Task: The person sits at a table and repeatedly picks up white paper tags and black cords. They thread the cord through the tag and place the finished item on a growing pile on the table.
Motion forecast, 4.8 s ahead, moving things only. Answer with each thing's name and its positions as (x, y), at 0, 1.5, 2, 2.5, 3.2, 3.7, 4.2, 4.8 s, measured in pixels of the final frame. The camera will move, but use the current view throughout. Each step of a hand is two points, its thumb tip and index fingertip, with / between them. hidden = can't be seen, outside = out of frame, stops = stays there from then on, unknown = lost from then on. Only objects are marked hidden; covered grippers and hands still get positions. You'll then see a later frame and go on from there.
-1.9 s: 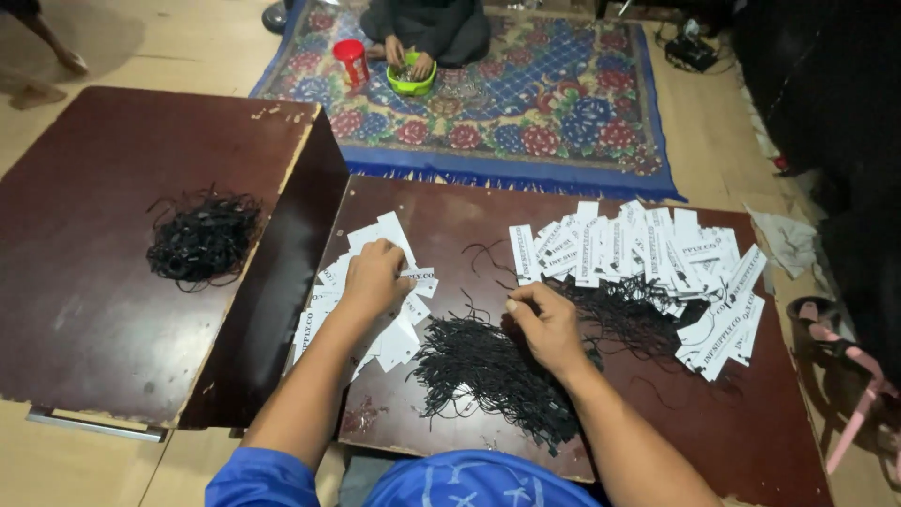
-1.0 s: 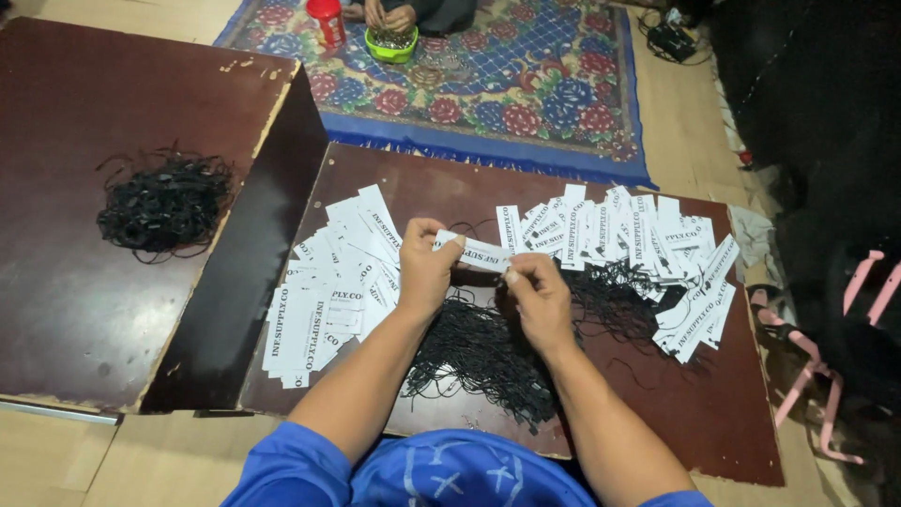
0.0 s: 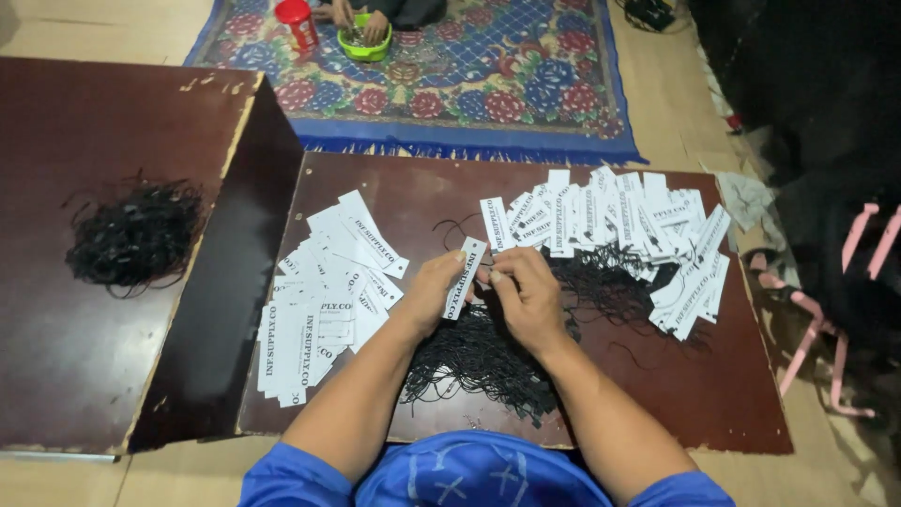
white printed paper tag: (463, 279) (473, 308) (475, 314) (469, 308) (463, 309) (475, 306) stops
left hand: (463, 256)/(483, 259) (480, 268)/(492, 275) (487, 274)/(488, 270) (483, 266)/(488, 274) (494, 275)/(494, 279) (490, 268)/(496, 268) (491, 273)/(496, 271) (486, 273)/(493, 270)

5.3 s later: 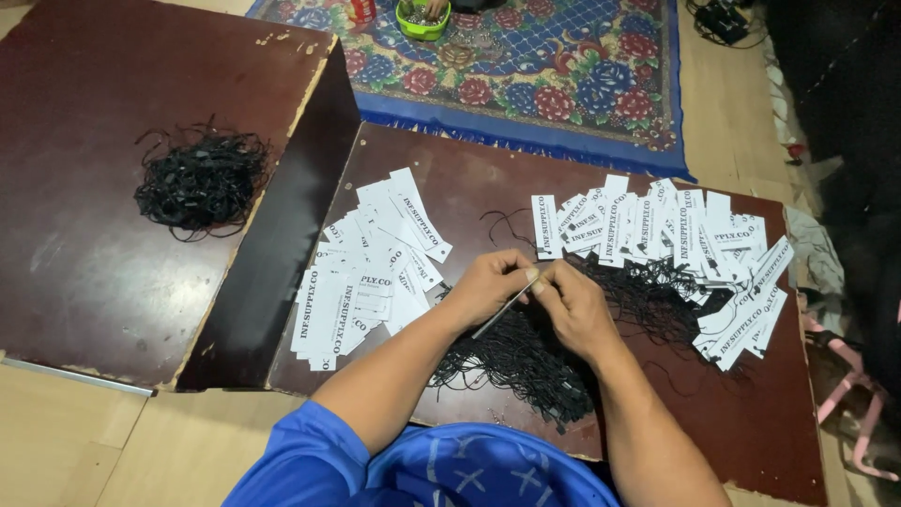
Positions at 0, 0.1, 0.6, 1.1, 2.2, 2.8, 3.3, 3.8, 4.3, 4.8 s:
white printed paper tag: (505, 306) (505, 306) (522, 312) (524, 314) (550, 262) (608, 229) (608, 227) (641, 212) (717, 211) (699, 231)
black cord loop: (539, 273) (538, 274) (532, 270) (530, 269) (523, 265) (540, 261) (536, 244) (548, 250) (669, 269) (666, 275)
left hand: (536, 273)/(536, 276) (533, 272)/(532, 277) (530, 269)/(531, 276) (530, 269)/(530, 277) (503, 248)/(501, 247) (509, 253)/(499, 259) (483, 230)/(479, 235) (501, 241)/(496, 250) (504, 255)/(503, 256) (503, 256)/(503, 260)
right hand: (535, 282)/(544, 292) (535, 283)/(544, 292) (539, 275)/(543, 285) (537, 276)/(534, 264) (540, 280)/(536, 276) (582, 257)/(581, 256) (584, 258)/(577, 259) (619, 250)/(622, 245) (707, 256)/(726, 230) (691, 258)/(700, 243)

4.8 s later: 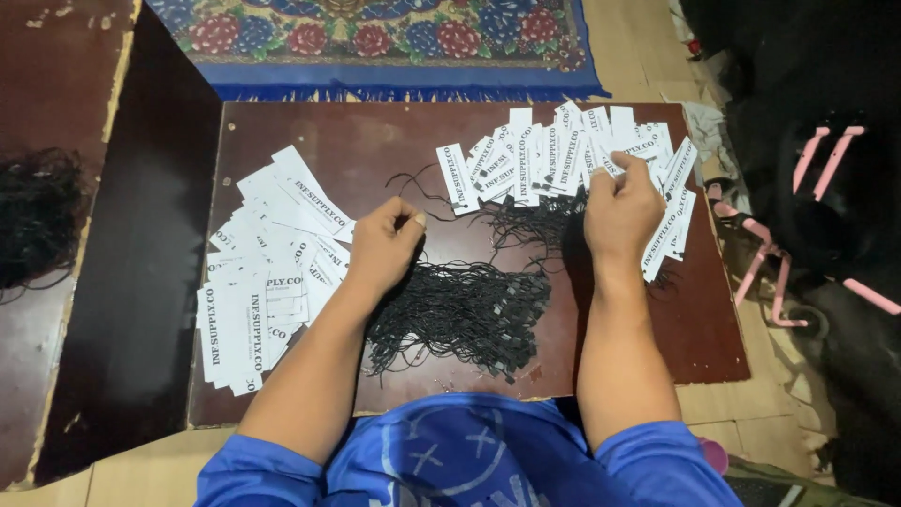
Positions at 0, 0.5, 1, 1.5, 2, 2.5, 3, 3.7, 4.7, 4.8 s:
black cord loop: hidden hidden hidden (533, 271) (536, 276) (493, 262) (499, 243) (476, 254) (464, 218) (465, 221)
left hand: (419, 220)/(420, 223) (431, 226)/(430, 231) (433, 230)/(432, 233) (435, 233)/(433, 234) (437, 235)/(437, 237) (488, 280)/(498, 239) (471, 264)/(469, 261) (476, 252)/(478, 253) (445, 231)/(450, 217) (456, 249)/(460, 226)
right hand: (606, 179)/(611, 161) (542, 259)/(536, 248) (559, 261)/(552, 251) (548, 274)/(542, 271) (550, 274)/(552, 275) (497, 261)/(495, 254) (538, 217)/(532, 208) (481, 257)/(473, 253) (491, 241)/(490, 215) (478, 253)/(476, 228)

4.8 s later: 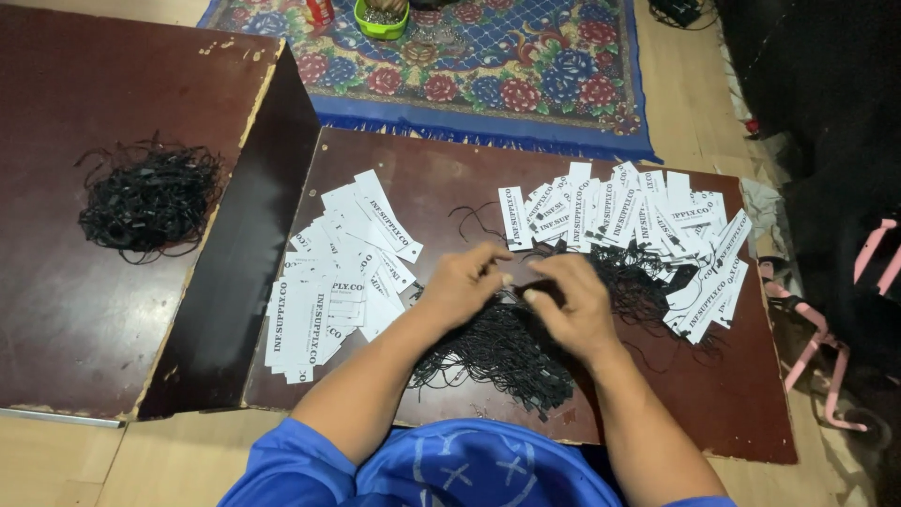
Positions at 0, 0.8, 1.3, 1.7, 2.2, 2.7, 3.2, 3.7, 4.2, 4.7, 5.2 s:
white printed paper tag: (389, 225) (389, 225) (389, 225) (372, 213) (360, 220) (363, 217) (355, 204) (375, 186) (497, 287) (504, 298) (511, 324)
black cord loop: (518, 259) (509, 284) (505, 294) (507, 292) (509, 292) (509, 293) (509, 292) (509, 293) (518, 284) (526, 281) (517, 283)
left hand: (506, 283)/(513, 263) (499, 271)/(499, 254) (393, 224)/(361, 218) (389, 226)/(355, 220) (381, 229)/(344, 222) (368, 228)/(348, 219) (354, 220)/(352, 220) (392, 204)/(375, 195) (501, 282)/(512, 254) (515, 299)/(526, 272) (509, 288)/(510, 291)
right hand: (526, 290)/(528, 266) (522, 288)/(521, 292) (519, 288)/(519, 295) (520, 290)/(519, 295) (519, 290)/(520, 294) (520, 288)/(519, 295) (518, 289)/(519, 294) (518, 290)/(517, 296) (527, 278)/(527, 286) (532, 278)/(530, 284) (519, 293)/(520, 298)

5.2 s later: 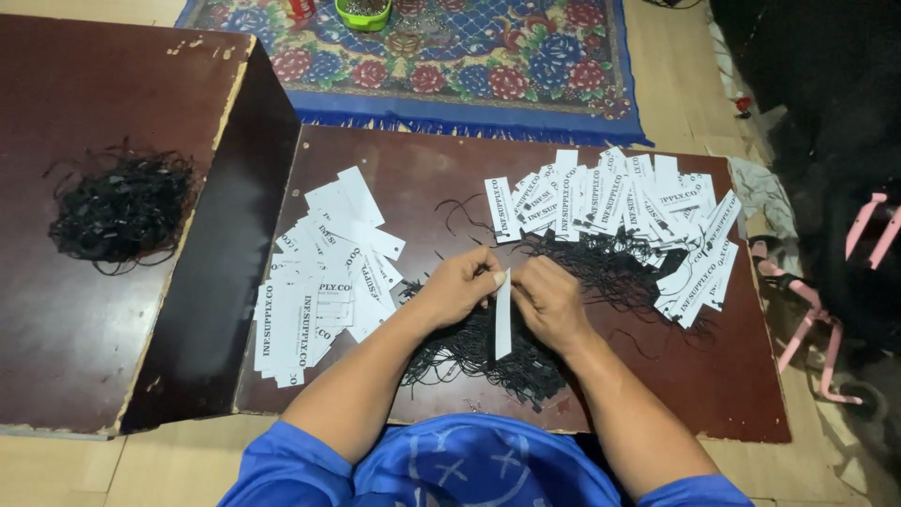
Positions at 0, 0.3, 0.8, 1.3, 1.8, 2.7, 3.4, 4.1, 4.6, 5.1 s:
white printed paper tag: (503, 314) (492, 314) (492, 312) (482, 298) (509, 247) (540, 215) (619, 190) (640, 204) hidden hidden
black cord loop: (507, 272) (504, 272) (504, 270) (508, 275) (487, 260) (492, 238) (598, 249) (609, 251) hidden hidden
left hand: (498, 278)/(500, 280) (498, 272)/(502, 280) (497, 271)/(499, 281) (494, 265)/(497, 272) (463, 236)/(463, 239) (451, 234)/(445, 241) (449, 227)/(446, 235) (484, 279)/(482, 274) (483, 277)/(474, 276) (494, 276)/(497, 281)
right hand: (509, 283)/(510, 287) (506, 280)/(509, 286) (508, 281)/(509, 284) (513, 282)/(511, 277) (523, 267)/(524, 273) (549, 252)/(547, 254) (628, 229)/(634, 222) (623, 227)/(616, 226) (510, 274)/(509, 273) (499, 282)/(497, 276)

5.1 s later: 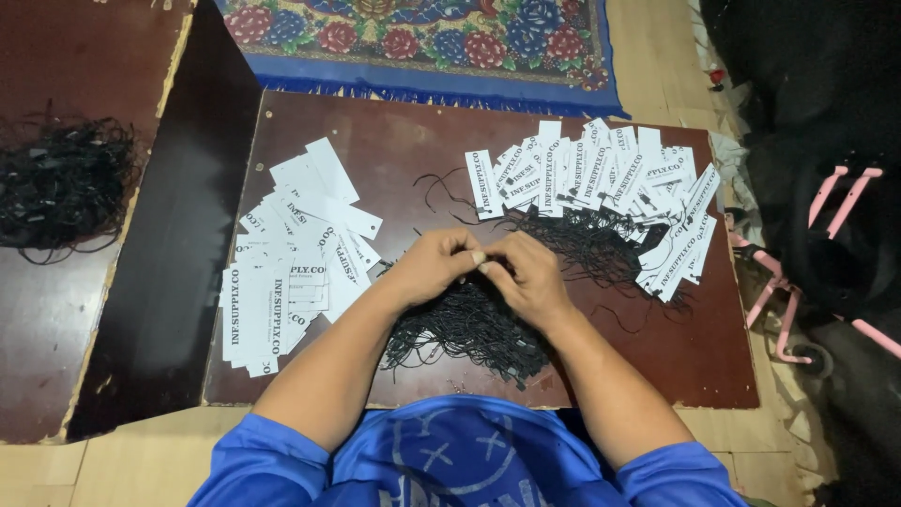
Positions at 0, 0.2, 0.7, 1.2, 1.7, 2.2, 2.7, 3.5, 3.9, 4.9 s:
black cord loop: (480, 258) (493, 252) (489, 231) (496, 224) (486, 221) (486, 243) (488, 233) (485, 254) stops
white paper tag, blank side up: (345, 215) (345, 215) (345, 215) (345, 215) (345, 215) (345, 215) (345, 215) (345, 215) (353, 221) (383, 194)
left hand: (478, 255)/(481, 260) (494, 264)/(497, 249) (457, 235)/(452, 238) (442, 231)/(442, 227) (430, 217)/(432, 216) (477, 243)/(468, 246) (473, 244)/(477, 237) (481, 257)/(499, 228) (359, 226)/(353, 200) (396, 188)/(388, 183)
right hand: (484, 261)/(481, 255) (494, 253)/(497, 248) (533, 230)/(538, 228) (555, 222)/(556, 220) (534, 227)/(535, 224) (501, 252)/(495, 257) (501, 247)/(503, 225) (487, 264)/(486, 265) (503, 247)/(501, 255) (500, 249)/(500, 257)

